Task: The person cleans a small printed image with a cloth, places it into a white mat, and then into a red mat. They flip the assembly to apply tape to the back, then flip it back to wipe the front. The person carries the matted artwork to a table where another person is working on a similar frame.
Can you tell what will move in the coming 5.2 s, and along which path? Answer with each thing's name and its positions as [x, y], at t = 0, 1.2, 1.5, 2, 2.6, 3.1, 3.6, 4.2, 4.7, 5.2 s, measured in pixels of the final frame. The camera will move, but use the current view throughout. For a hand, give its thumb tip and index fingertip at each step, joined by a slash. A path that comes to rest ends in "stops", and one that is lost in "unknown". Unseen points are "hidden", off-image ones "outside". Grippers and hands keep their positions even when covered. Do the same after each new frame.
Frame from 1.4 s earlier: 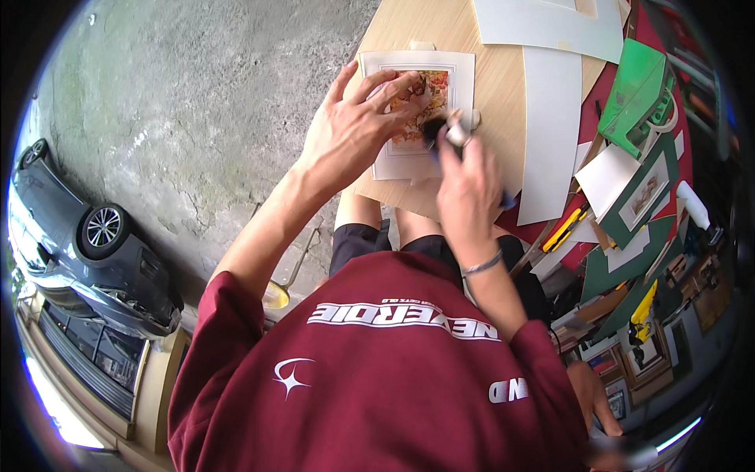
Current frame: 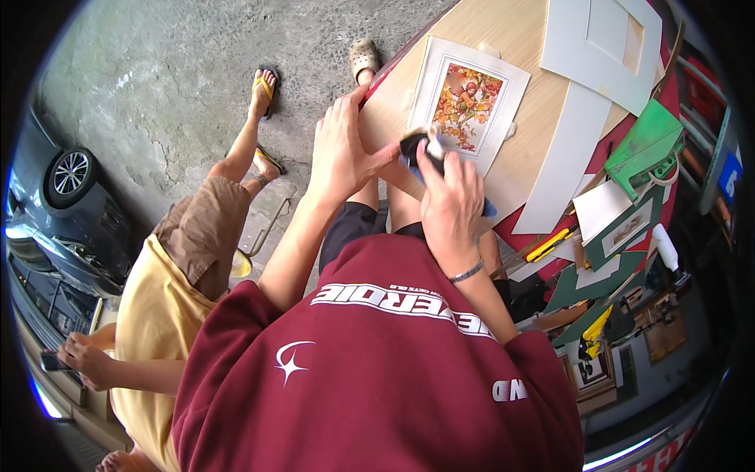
dark blue and beige cloth: [425, 155] [458, 52] [494, 69] [484, 63] [460, 82] [444, 116] [433, 150] [446, 101] [430, 166] [489, 168]
left hand: [397, 147]/[365, 86] [400, 149]/[397, 79] [398, 151]/[418, 98] [397, 149]/[419, 106] [397, 146]/[396, 81] [396, 148]/[393, 80] [389, 143]/[380, 72] [396, 146]/[375, 72] stops
right hand: [431, 176]/[420, 149] [455, 88]/[442, 56] [478, 105]/[472, 68] [467, 95]/[459, 63] [449, 111]/[438, 80] [427, 135]/[422, 111] [425, 164]/[412, 140] [437, 121]/[425, 89] [418, 179]/[411, 160] [471, 190]/[465, 159]

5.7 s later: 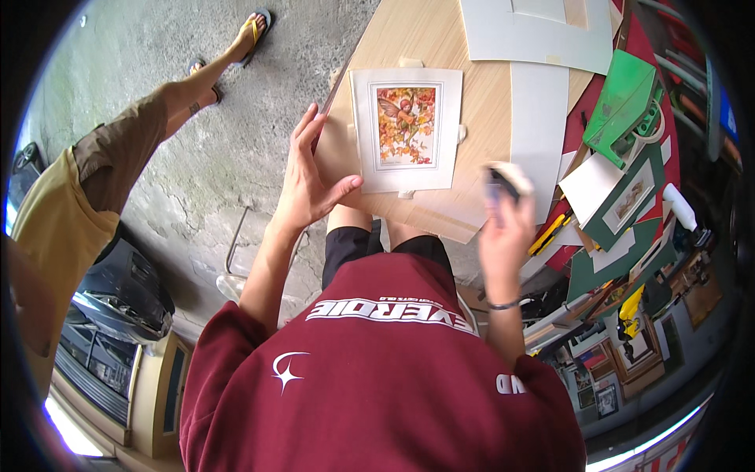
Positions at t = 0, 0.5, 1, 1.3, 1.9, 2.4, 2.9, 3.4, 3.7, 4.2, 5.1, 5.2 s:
dark blue and beige cloth: [507, 186] [576, 192] stops
red and white window mat: [545, 12] [545, 12] [545, 12] outside outside [566, 41] [483, 135] [461, 137] [431, 141] [438, 135] [433, 133] [432, 132]
left hand: [365, 178]/[320, 114] [382, 107]/[375, 67] [417, 99]/[413, 86] [480, 33]/outside outside outside [346, 47]/[368, 21] [323, 32]/[350, 18] [347, 128]/[341, 58] [355, 125]/[352, 65] [354, 138]/[362, 69] [353, 139]/[361, 70]
right hand: [489, 203]/[496, 178] [424, 190]/[463, 166] [565, 111]/[579, 103] [570, 31]/[595, 32] [600, 20]/[603, 25] [640, 172]/[655, 161] [580, 250]/[565, 201] [508, 192]/[505, 170] [478, 196]/[496, 172] [479, 191]/[498, 169] [466, 177]/[507, 162] [465, 177]/[506, 161]

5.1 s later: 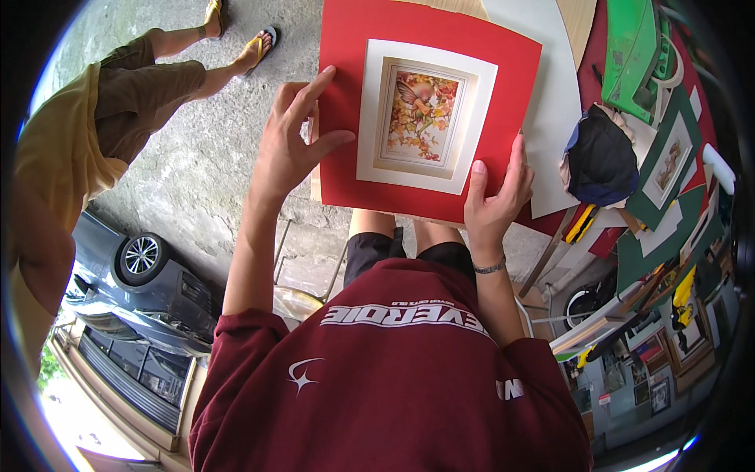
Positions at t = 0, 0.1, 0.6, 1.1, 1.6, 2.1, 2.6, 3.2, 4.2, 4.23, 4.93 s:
left hand: [349, 139]/[335, 69] [348, 140]/[334, 70] [347, 139]/[337, 70] [349, 136]/[336, 68] [348, 135]/[336, 68] [348, 135]/[336, 67] [349, 138]/[342, 71] [390, 165]/[400, 101] [362, 217]/[383, 154] [362, 217]/[383, 154] [359, 206]/[387, 158]
right hand: [478, 161]/[520, 135] [477, 160]/[518, 134] [475, 161]/[518, 133] [474, 159]/[518, 132] [472, 160]/[517, 133] [471, 160]/[514, 132] [471, 159]/[515, 131] [470, 158]/[514, 132] [471, 164]/[515, 137] [469, 166]/[512, 138] [438, 212]/[444, 173]

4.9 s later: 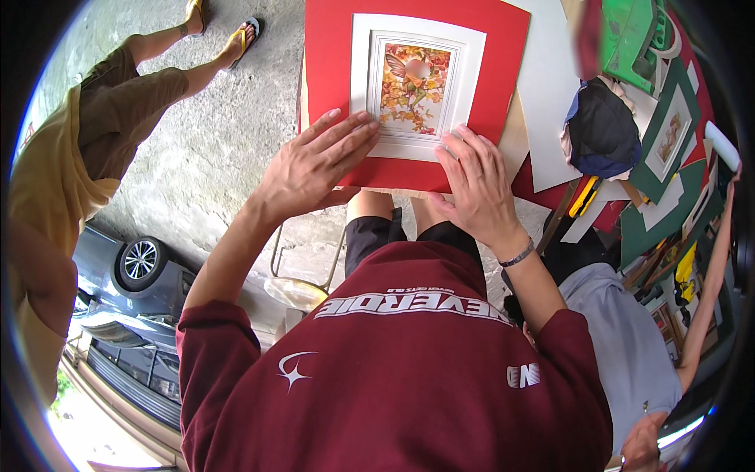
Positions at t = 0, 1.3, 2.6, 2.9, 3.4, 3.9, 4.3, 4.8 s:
red and white window mat: [414, 87] [415, 89] [396, 94] [406, 94] [421, 101] [420, 93] stops
left hand: [354, 188]/[379, 135] [360, 178]/[367, 148] [353, 127]/[284, 96] [385, 136]/[335, 84] [383, 126]/[375, 85] [349, 118]/[305, 77] [355, 120]/[307, 75] [356, 123]/[308, 75]
right hand: [436, 190]/[441, 149] [473, 149]/[502, 131] [456, 140]/[490, 132] [455, 138]/[496, 127] [507, 158]/[521, 144] [483, 132]/[510, 123] [481, 131]/[515, 115] [479, 130]/[513, 112]

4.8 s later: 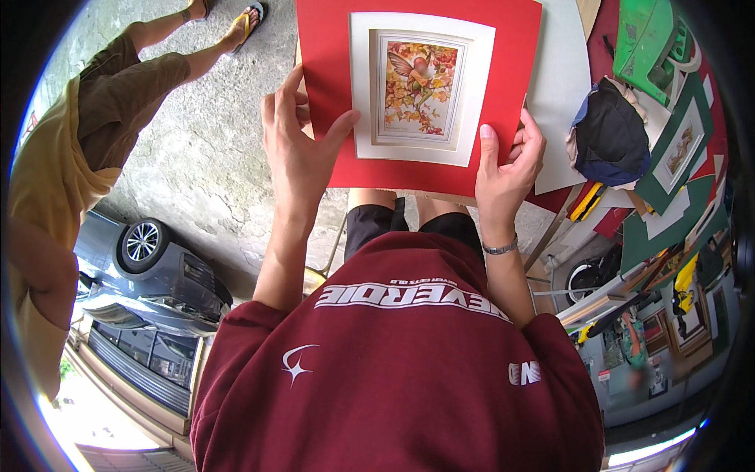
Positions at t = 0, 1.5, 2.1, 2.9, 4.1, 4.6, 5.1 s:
left hand: [354, 117]/[304, 67] [395, 137]/[400, 74] stops

